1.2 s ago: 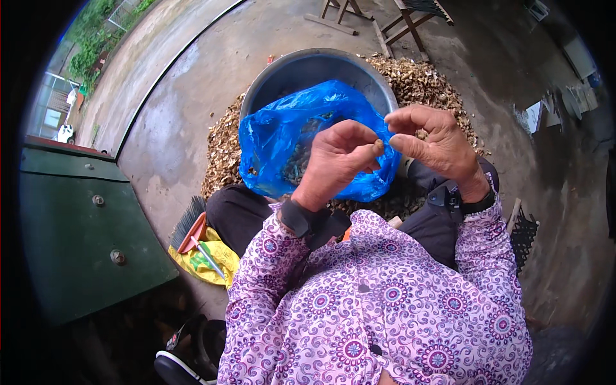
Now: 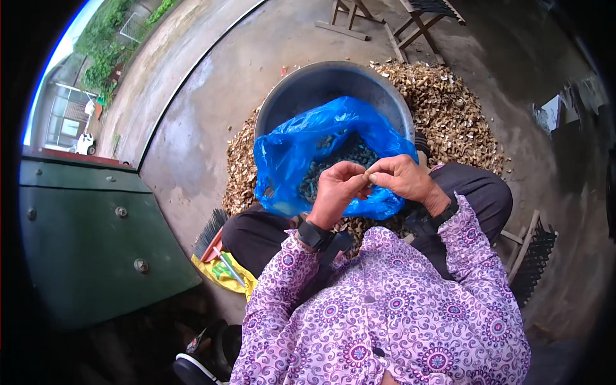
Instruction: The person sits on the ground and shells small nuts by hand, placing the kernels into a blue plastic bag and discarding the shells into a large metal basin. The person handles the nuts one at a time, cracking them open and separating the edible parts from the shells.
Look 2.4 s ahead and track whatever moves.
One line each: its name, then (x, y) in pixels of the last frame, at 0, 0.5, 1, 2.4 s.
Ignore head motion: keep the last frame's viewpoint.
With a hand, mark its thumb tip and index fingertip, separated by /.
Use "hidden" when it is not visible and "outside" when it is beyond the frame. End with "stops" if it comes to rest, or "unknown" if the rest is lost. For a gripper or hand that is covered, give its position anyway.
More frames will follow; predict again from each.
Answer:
small nut in shell: (368, 176) (308, 162) hidden hidden
left hand: (366, 175)/(367, 174) (303, 164)/(307, 161) (259, 177)/(261, 172) (256, 176)/(260, 176)
right hand: (374, 178)/(368, 176) (311, 169)/(308, 167) (265, 181)/(267, 179) (252, 180)/(254, 180)

